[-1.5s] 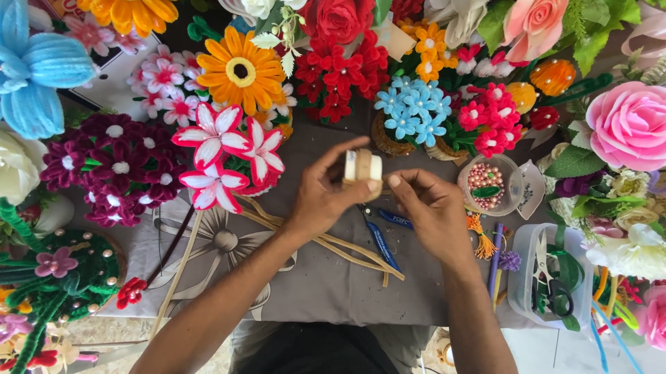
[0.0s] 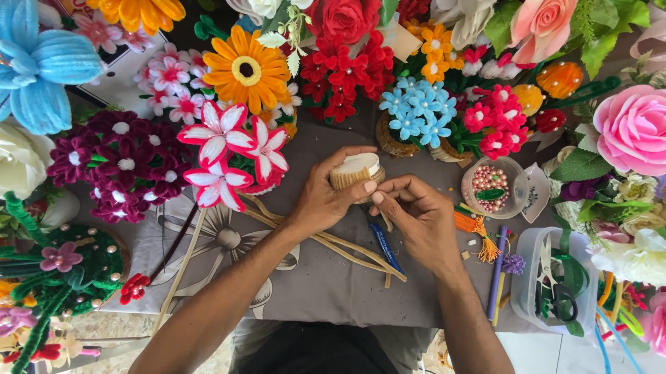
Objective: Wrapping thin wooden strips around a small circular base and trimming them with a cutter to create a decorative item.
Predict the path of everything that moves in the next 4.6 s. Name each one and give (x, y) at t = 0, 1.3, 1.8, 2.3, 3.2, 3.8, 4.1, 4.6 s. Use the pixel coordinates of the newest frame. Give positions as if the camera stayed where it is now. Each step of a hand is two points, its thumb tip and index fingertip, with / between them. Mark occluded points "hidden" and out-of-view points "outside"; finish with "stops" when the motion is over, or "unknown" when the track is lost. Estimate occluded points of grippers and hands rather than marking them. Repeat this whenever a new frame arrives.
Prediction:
small white ring base wrapped in tan strips: (356, 173) (356, 176) (357, 177) (357, 177) (361, 185) (361, 190) (362, 191) (350, 170)
short tan strip: (385, 217) (375, 220) (380, 223) (380, 223) (374, 223) (374, 228) (374, 230) (367, 203)
left hand: (376, 186)/(374, 148) (374, 183)/(374, 151) (376, 187)/(376, 153) (377, 187)/(376, 153) (377, 197)/(380, 166) (382, 208)/(385, 172) (381, 211)/(384, 176) (364, 171)/(365, 144)

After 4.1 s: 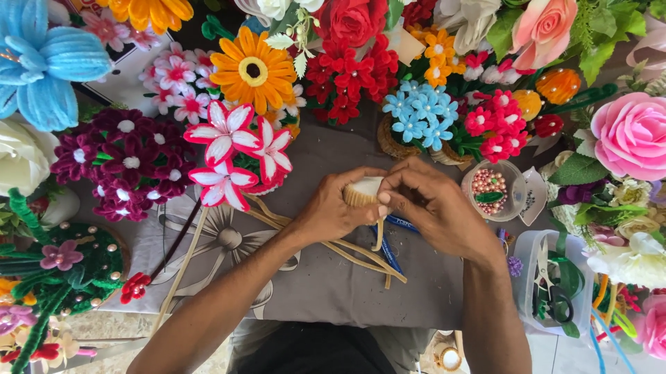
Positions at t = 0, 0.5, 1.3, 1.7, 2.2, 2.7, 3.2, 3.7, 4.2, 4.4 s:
small white ring base wrapped in tan strips: (364, 192) (353, 171) (372, 201) (365, 186) (356, 170) (353, 167) (358, 170) (361, 174) (359, 170) (354, 167)
blue-handled cutter: (388, 237) (388, 237) (388, 237) (388, 237) (385, 226) (409, 211) (400, 206) (399, 207) (404, 205) (401, 220)
short tan strip: (380, 231) (373, 204) (415, 229) (393, 194) (392, 172) (391, 166) (396, 172) (400, 179) stops
left hand: (383, 212)/(387, 178) (367, 173)/(368, 146) (378, 201)/(389, 170) (375, 197)/(378, 161) (365, 176)/(363, 150) (367, 173)/(360, 143) (371, 180)/(364, 146) (375, 186)/(369, 151) (372, 182)/(365, 147) (366, 176)/(357, 141)
right hand: (383, 199)/(380, 201) (368, 199)/(369, 200) (387, 211)/(387, 213) (401, 199)/(401, 188) (382, 247)/(406, 217) (418, 225)/(403, 207) (407, 214)/(389, 207) (407, 216)/(395, 231) (412, 217)/(402, 224) (393, 226)/(404, 211)

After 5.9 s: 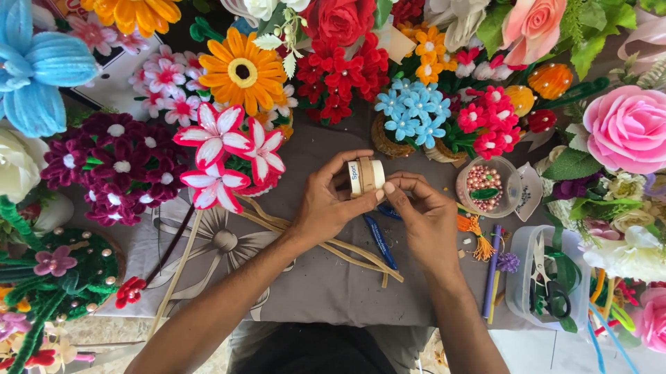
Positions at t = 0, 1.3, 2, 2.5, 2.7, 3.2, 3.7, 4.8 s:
small white ring base wrapped in tan strips: (365, 177) (360, 176) (352, 172) (352, 171) (352, 171) (353, 171) (354, 172) (361, 187)
short tan strip: hidden (379, 179) (363, 176) (364, 175) (364, 176) (363, 175) (362, 176) (370, 218)
left hand: (382, 196)/(370, 153) (383, 193)/(371, 154) (368, 177)/(363, 146) (371, 183)/(362, 146) (372, 185)/(362, 149) (372, 184)/(364, 151) (369, 183)/(365, 154) (379, 210)/(379, 171)
right hand: (386, 186)/(384, 186) (385, 186)/(390, 182) (371, 195)/(374, 189) (368, 197)/(373, 192) (368, 197)/(374, 192) (370, 196)/(374, 192) (366, 199)/(373, 193) (381, 193)/(376, 185)

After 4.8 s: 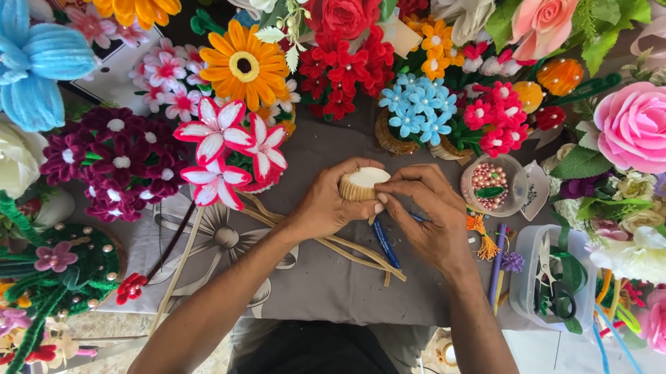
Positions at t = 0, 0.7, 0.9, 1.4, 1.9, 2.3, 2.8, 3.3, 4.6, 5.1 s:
small white ring base wrapped in tan strips: (364, 185) (362, 186) (363, 187) (363, 191) (346, 164) (349, 167) (353, 170) (355, 171) (358, 179) (354, 168)
short tan strip: (373, 217) hidden hidden hidden (360, 184) (361, 183) (361, 183) (362, 186) hidden hidden
left hand: (382, 208)/(382, 168) (381, 217)/(380, 171) (384, 220)/(382, 174) (383, 225)/(382, 177) (366, 167)/(358, 137) (364, 163)/(360, 142) (355, 156)/(365, 146) (355, 158)/(366, 149) (369, 186)/(368, 153) (368, 177)/(356, 143)
right hand: (384, 191)/(380, 184) (381, 196)/(378, 189) (381, 197)/(377, 191) (380, 201)/(380, 199) (363, 195)/(365, 193) (367, 189)/(367, 187) (368, 192)/(370, 188) (365, 196)/(363, 193) (378, 195)/(378, 188) (382, 188)/(385, 176)

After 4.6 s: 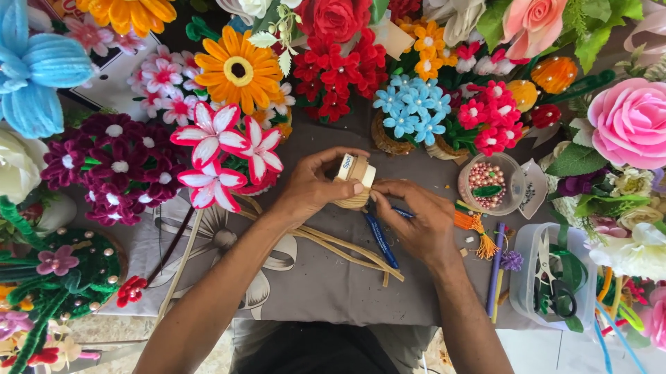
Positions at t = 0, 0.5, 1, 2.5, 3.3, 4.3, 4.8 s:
small white ring base wrapped in tan strips: (354, 180) (349, 168) (350, 168) (347, 169) (335, 158) (336, 156) (360, 186)
long tan strip: hidden hidden hidden (327, 240) (385, 242) (503, 294) (402, 253)
left hand: (364, 186)/(363, 154) (363, 178)/(351, 144) (367, 182)/(350, 145) (367, 187)/(355, 143) (358, 173)/(341, 134) (355, 172)/(340, 128) (356, 171)/(375, 154)
right hand: (372, 195)/(372, 187) (376, 188)/(379, 176) (375, 182)/(377, 176) (349, 248)/(352, 242) (432, 256)/(430, 249) (385, 238)/(391, 233) (383, 206)/(370, 218)

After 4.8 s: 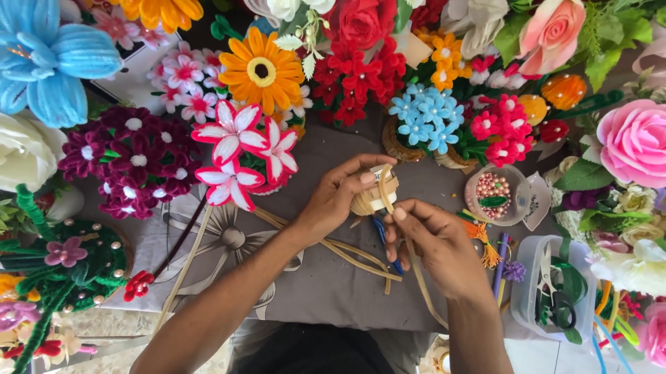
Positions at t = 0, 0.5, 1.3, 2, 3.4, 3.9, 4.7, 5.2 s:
small white ring base wrapped in tan strips: (374, 190) (362, 186) (361, 172) (361, 172) (364, 175) (365, 177) (370, 192) (371, 195)
long tan strip: (413, 258) (403, 263) (395, 266) (393, 265) (387, 271) (386, 274) (364, 283) (364, 287)
left hand: (371, 174)/(389, 159) (386, 189)/(383, 159) (379, 182)/(375, 149) (380, 184)/(375, 151) (380, 187)/(377, 156) (381, 190)/(377, 157) (385, 207)/(390, 173) (385, 216)/(389, 180)
right hand: (397, 210)/(383, 221) (384, 215)/(371, 216) (382, 196)/(382, 196) (374, 200)/(371, 207) (369, 205)/(370, 212) (371, 206)/(373, 214) (392, 194)/(382, 188) (391, 201)/(383, 194)

